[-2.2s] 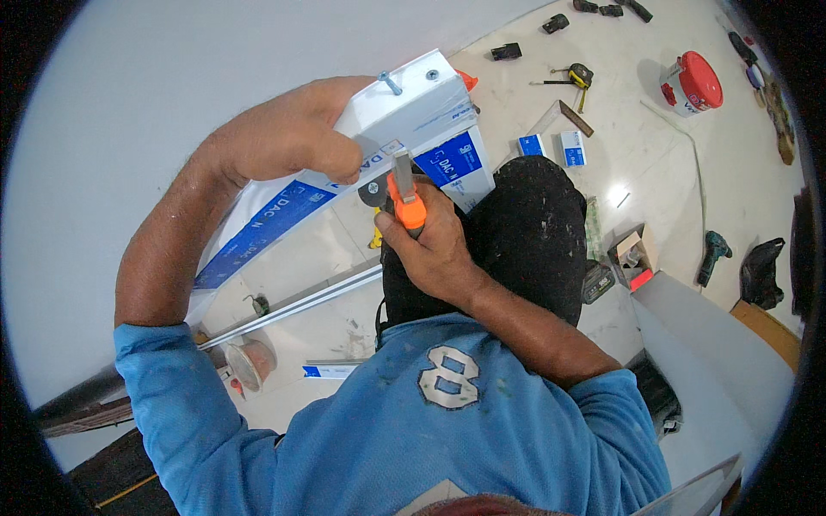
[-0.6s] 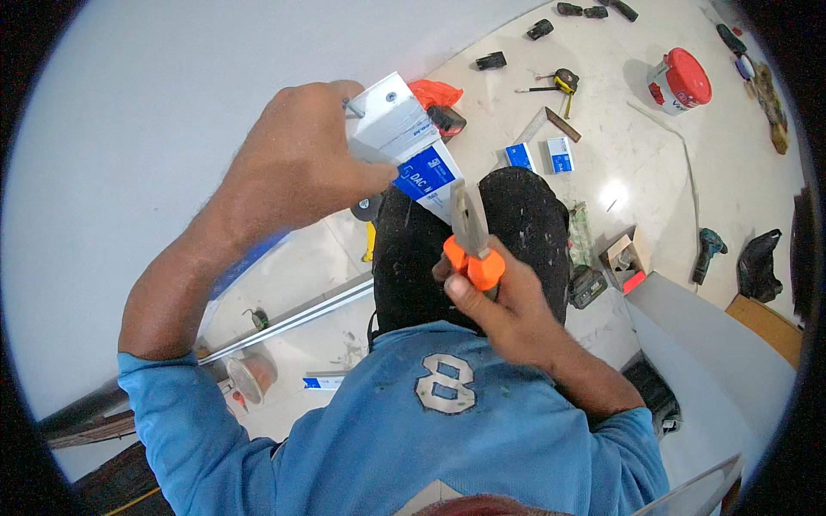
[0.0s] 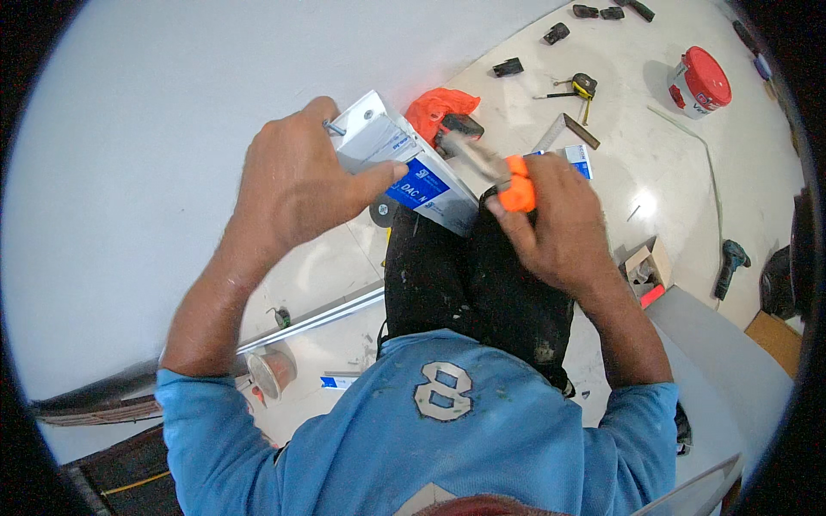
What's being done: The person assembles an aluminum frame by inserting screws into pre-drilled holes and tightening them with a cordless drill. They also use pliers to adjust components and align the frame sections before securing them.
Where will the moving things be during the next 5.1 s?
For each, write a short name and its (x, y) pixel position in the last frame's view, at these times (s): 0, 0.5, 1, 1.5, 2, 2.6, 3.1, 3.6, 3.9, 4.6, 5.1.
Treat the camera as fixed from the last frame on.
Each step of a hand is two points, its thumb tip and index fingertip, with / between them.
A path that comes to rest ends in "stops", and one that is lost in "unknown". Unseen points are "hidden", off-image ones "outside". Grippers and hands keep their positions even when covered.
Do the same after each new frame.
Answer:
white aluminum frame with blue labels: (394, 155) (385, 159) (385, 176) (369, 174) (385, 189) (411, 248) (422, 295) (421, 310) (428, 328) (425, 328) (442, 332)
orange-handled pliers: (510, 181) (613, 198) (612, 204) stops
left hand: (388, 170)/(334, 134) (396, 174)/(334, 148) (394, 195)/(330, 157) (379, 206)/(321, 159) (361, 231)/(354, 187) (381, 287)/(408, 212) (392, 315)/(427, 234) (385, 351)/(395, 274) (404, 372)/(396, 298) (385, 374)/(405, 291) (378, 394)/(385, 329)
right hand: (498, 202)/(524, 171) (606, 206)/(621, 199) (556, 156)/(556, 138) (431, 169)/(410, 153) (414, 196)/(399, 147) (439, 269)/(427, 207) (440, 312)/(417, 262) (434, 322)/(417, 274) (451, 333)/(429, 284) (447, 332)/(429, 285) (621, 233)/(626, 241)

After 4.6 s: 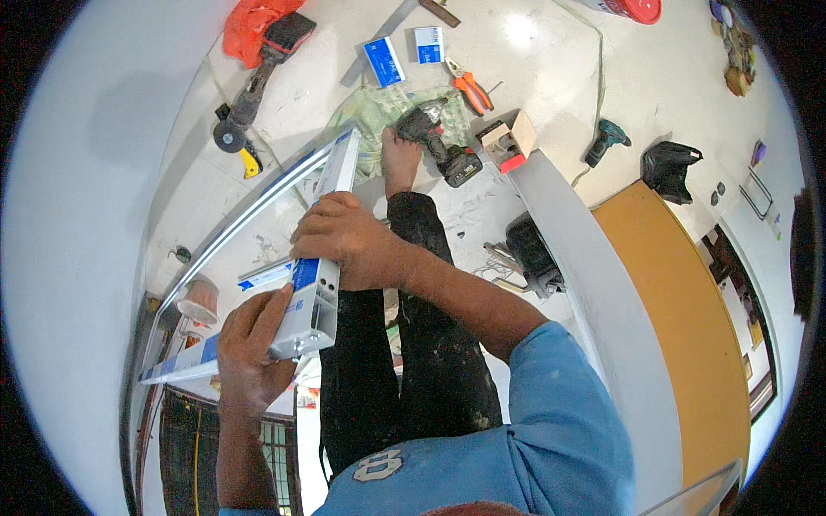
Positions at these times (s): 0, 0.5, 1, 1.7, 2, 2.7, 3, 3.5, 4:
white aluminum frame with blue labels: (310, 294) (322, 285) (314, 286) (320, 287) (332, 277) (321, 287) stops
orange-handled pliers: (469, 85) (469, 85) (469, 85) (469, 85) (469, 85) (463, 81) (468, 75) (442, 106) (442, 106)
long silver screw: (496, 86) (496, 86) (467, 124) (372, 258) (307, 359) hidden hidden hidden (323, 347)
left hand: (302, 340)/(286, 287) (305, 353)/(285, 308) (297, 352)/(275, 309) (308, 319)/(302, 277) (313, 313)/(310, 268) (304, 333)/(287, 290) (301, 337)/(290, 290) (309, 325)/(295, 287) (309, 325)/(295, 283)
right hand: (325, 277)/(298, 254) (482, 101)/(488, 106) (497, 80)/(505, 80) (337, 341)/(321, 342) (340, 349)/(318, 349) (452, 100)/(455, 96) (452, 93)/(458, 96) (462, 145)/(454, 132) (349, 355)/(333, 358)

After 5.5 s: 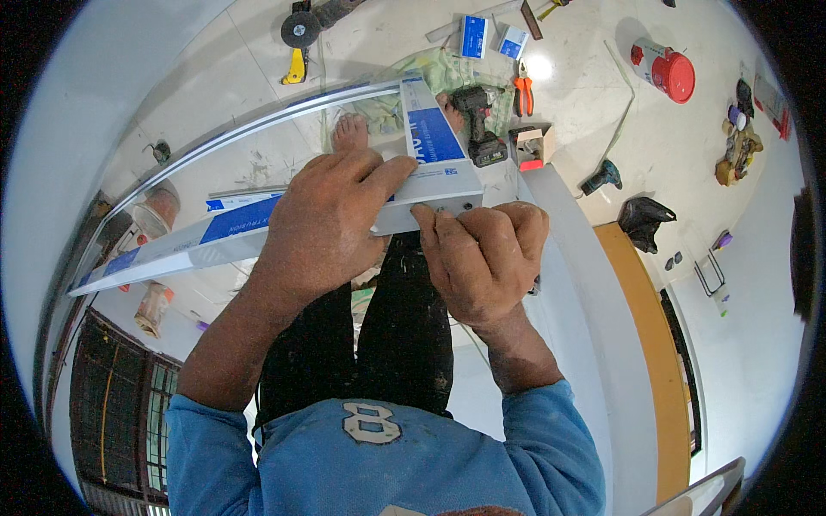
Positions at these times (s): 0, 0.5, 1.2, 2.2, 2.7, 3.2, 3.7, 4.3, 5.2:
white aluminum frame with blue labels: (432, 174) (434, 177) (425, 181) (420, 189) (415, 203) (410, 202) (404, 197) (411, 215) (424, 201)
black cordless drill: (478, 123) (478, 123) (478, 123) (478, 123) (478, 123) (478, 123) (478, 123) (484, 146) (523, 361)
long silver screw: (436, 212) (442, 212) (441, 232) stops
left hand: (381, 221)/(403, 160) (381, 221)/(405, 162) (376, 228)/(396, 163) (379, 234)/(403, 166) (360, 252)/(397, 179) (358, 256)/(392, 184) (349, 288)/(389, 186) (412, 192)/(388, 165) (422, 181)/(407, 170)
right hand: (423, 237)/(437, 220) (436, 225)/(459, 216) (414, 175)/(430, 136) (406, 183)/(424, 149) (409, 157)/(427, 156) (400, 155)/(430, 151) (452, 131)/(483, 113) (472, 150)/(491, 146) (477, 373)/(554, 312)

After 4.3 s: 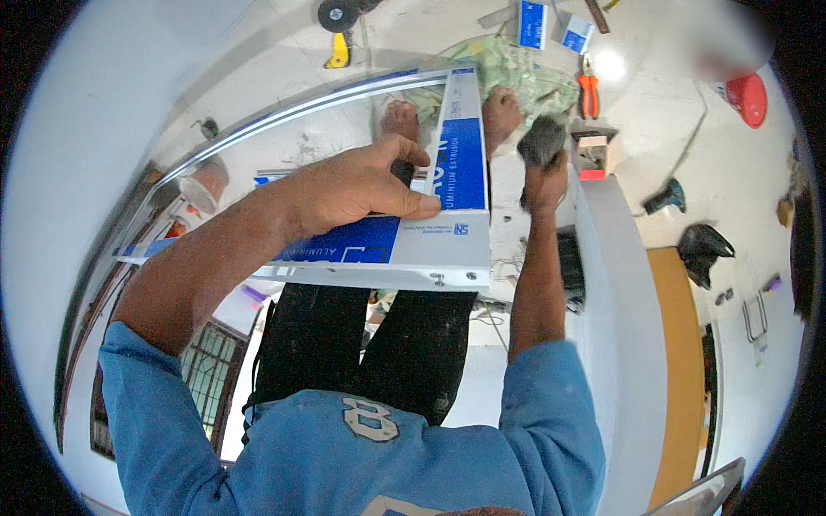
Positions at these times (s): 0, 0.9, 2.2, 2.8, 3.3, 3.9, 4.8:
white aluminum frame with blue labels: (432, 232) (453, 215) hidden hidden hidden (456, 220) (455, 222)
black cordless drill: (542, 148) (524, 415) (514, 407) (475, 411) (511, 419) (489, 416) (491, 419)
left hand: (431, 210)/(417, 171) (447, 196)/(441, 176) unknown
right hand: (528, 152)/(549, 150) (475, 413)/(571, 371) (471, 411)/(557, 360) (443, 418)/(560, 363) (452, 416)/(558, 365) (439, 420)/(536, 358) (447, 423)/(524, 361)

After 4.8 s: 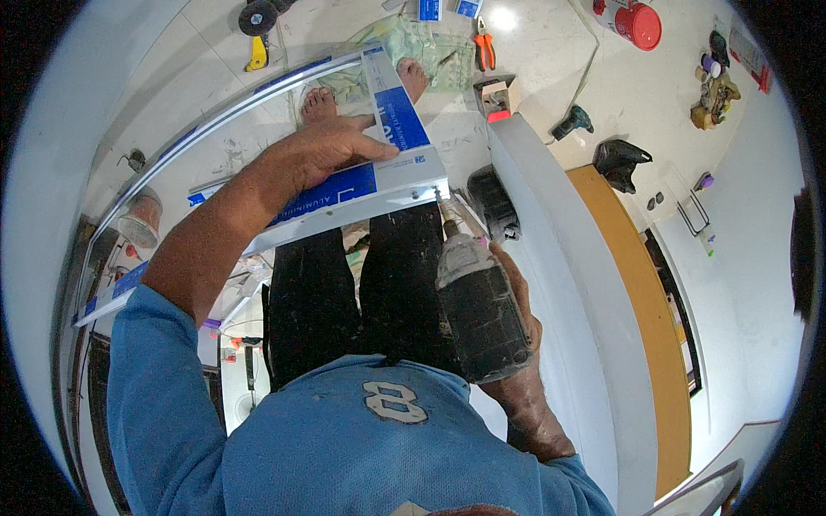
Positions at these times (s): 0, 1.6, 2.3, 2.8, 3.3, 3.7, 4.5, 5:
white aluminum frame with blue labels: (398, 168) (391, 183) (388, 183) (391, 179) (388, 155) (390, 159) (392, 157) (402, 155)
black cordless drill: (480, 306) (481, 165) (478, 164) (481, 158) (486, 299) (447, 302) (453, 288) (451, 283)
left hand: (395, 151)/(396, 142) (416, 120)/(413, 141) (405, 138)/(407, 148) (386, 158)/(392, 161) (431, 99)/(419, 114) (428, 136)/(410, 131) (420, 132)/(405, 123) (420, 123)/(418, 112)
right hand: (447, 324)/(487, 252) (426, 186)/(442, 171) (424, 180)/(439, 169) (425, 175)/(443, 162) (456, 317)/(489, 282) (429, 333)/(465, 282) (433, 319)/(462, 281) (435, 315)/(468, 266)

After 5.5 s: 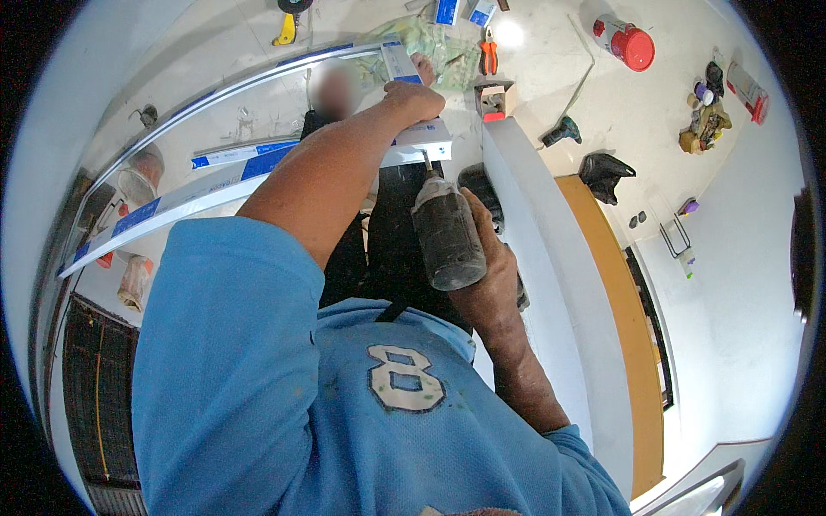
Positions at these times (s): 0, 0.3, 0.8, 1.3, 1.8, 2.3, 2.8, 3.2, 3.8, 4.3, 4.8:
black cordless drill: (447, 232) (448, 234) (447, 236) (452, 235) (454, 235) (459, 228) (459, 228) (457, 233) (451, 234) (479, 232) (440, 80)
left hand: (426, 113)/(426, 109) (424, 115)/(422, 112) (425, 116)/(426, 112) (428, 117)/(421, 114) (424, 116)/(428, 112) (426, 115)/(425, 109) (429, 113)/(425, 112) (431, 113)/(430, 109) (434, 108)/(425, 98) (416, 158)/(431, 126) (379, 193)/(404, 184)
right hand: (432, 252)/(467, 190) (438, 251)/(466, 192) (433, 255)/(462, 196) (442, 249)/(462, 200) (449, 244)/(462, 203) (448, 250)/(469, 184) (430, 251)/(482, 187) (425, 253)/(475, 185) (421, 255)/(470, 192) (455, 241)/(508, 198) (438, 84)/(451, 70)

